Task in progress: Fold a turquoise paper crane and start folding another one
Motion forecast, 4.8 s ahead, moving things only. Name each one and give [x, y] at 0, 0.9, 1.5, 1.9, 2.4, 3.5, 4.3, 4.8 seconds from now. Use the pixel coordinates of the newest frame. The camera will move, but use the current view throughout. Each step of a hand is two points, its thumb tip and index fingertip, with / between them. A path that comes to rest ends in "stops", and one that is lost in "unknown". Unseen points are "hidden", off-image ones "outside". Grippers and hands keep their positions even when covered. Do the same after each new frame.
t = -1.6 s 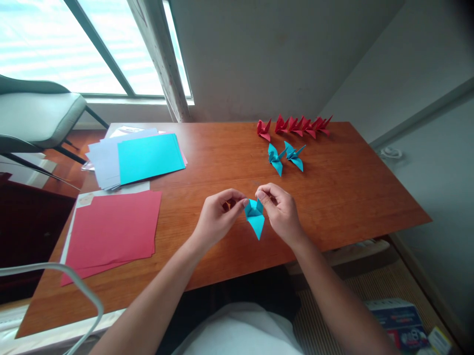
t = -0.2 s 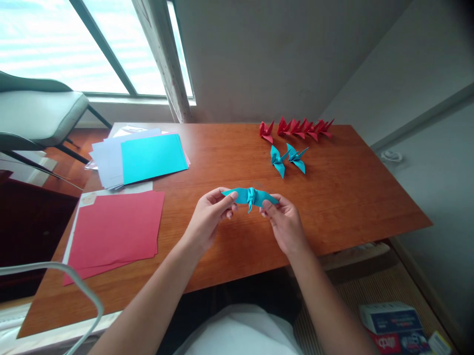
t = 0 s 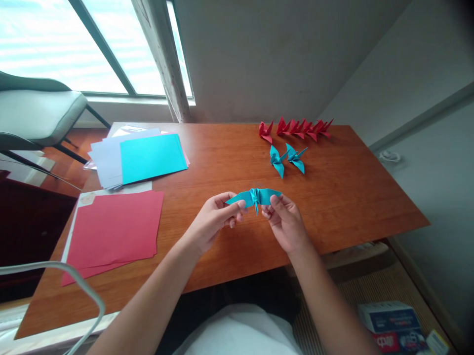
turquoise paper crane: [255, 197] [262, 201] [263, 197] [265, 198] [263, 196] [334, 150] [310, 154] [310, 155]
left hand: [249, 203]/[243, 210] [252, 211]/[251, 214] [248, 203]/[244, 210] [242, 197]/[240, 211] stops
right hand: [271, 196]/[270, 204] [279, 193]/[281, 204] [281, 193]/[282, 199] [276, 192]/[280, 199] [284, 192]/[280, 191] [348, 146]/[346, 145] [317, 147]/[315, 150] [316, 151]/[315, 151]

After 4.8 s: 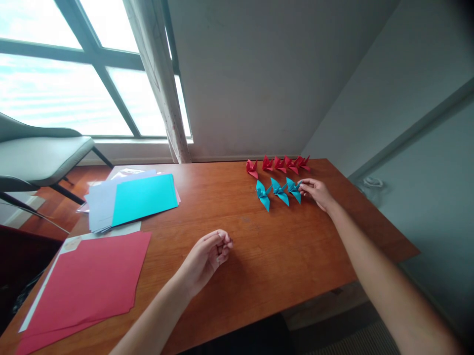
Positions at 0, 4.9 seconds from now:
turquoise paper sheet: [145, 197] [202, 243]
left hand: [229, 235]/[226, 242] [189, 233]/[190, 221]

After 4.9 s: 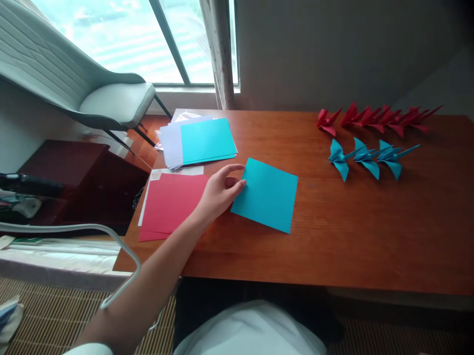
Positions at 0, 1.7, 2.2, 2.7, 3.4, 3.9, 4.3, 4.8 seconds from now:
turquoise paper sheet: [266, 195] [277, 208] [275, 221] [278, 220] stops
left hand: [250, 181]/[248, 170] [272, 231]/[277, 219] [263, 237]/[272, 228] [253, 223]/[270, 209] [294, 271]/[302, 239] [303, 270]/[301, 230] [305, 264]/[300, 222] [306, 262]/[300, 219]

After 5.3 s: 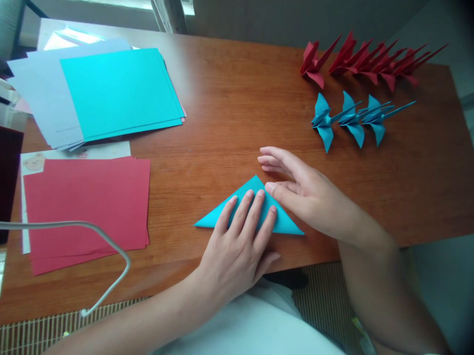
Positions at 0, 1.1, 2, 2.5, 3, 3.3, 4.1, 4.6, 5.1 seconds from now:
left hand: [278, 253]/[275, 210] [277, 251]/[275, 210] [278, 252]/[274, 211] [278, 251]/[276, 209] [267, 247]/[281, 225] [269, 247]/[277, 217] [270, 246]/[278, 217] [268, 245]/[283, 228] [267, 243]/[280, 222]
right hand: [268, 186]/[258, 154] [269, 187]/[260, 181] [267, 188]/[260, 190] [270, 193]/[264, 191] [269, 188]/[265, 191] [268, 194]/[263, 191] [264, 193]/[264, 195] [264, 192]/[264, 194] [263, 189]/[265, 198]

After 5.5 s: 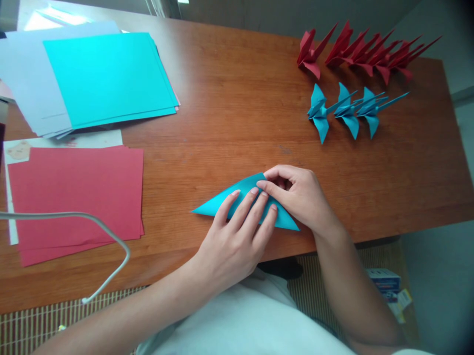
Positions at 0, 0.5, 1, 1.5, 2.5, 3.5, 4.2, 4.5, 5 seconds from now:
right hand: [259, 184]/[261, 186] [257, 180]/[259, 185] [258, 180]/[260, 187] [257, 180]/[260, 187] [258, 181]/[258, 186] [262, 176]/[259, 180] stops

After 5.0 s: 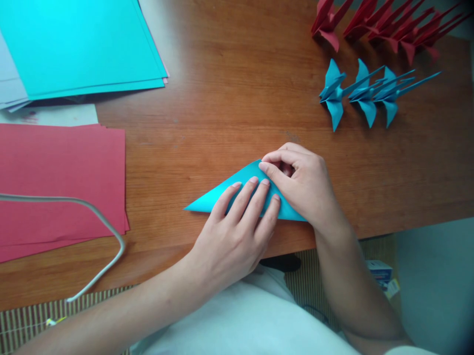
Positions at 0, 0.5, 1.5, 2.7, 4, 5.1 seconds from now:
left hand: [267, 229]/[277, 198] [267, 228]/[278, 199] [274, 240]/[274, 199] [246, 201]/[261, 203] [257, 213]/[266, 192] [266, 207]/[266, 195]
right hand: [265, 164]/[261, 170] [265, 164]/[261, 170] [265, 164]/[261, 168] [273, 178]/[260, 175] [264, 213]/[273, 184] [270, 215]/[277, 200]

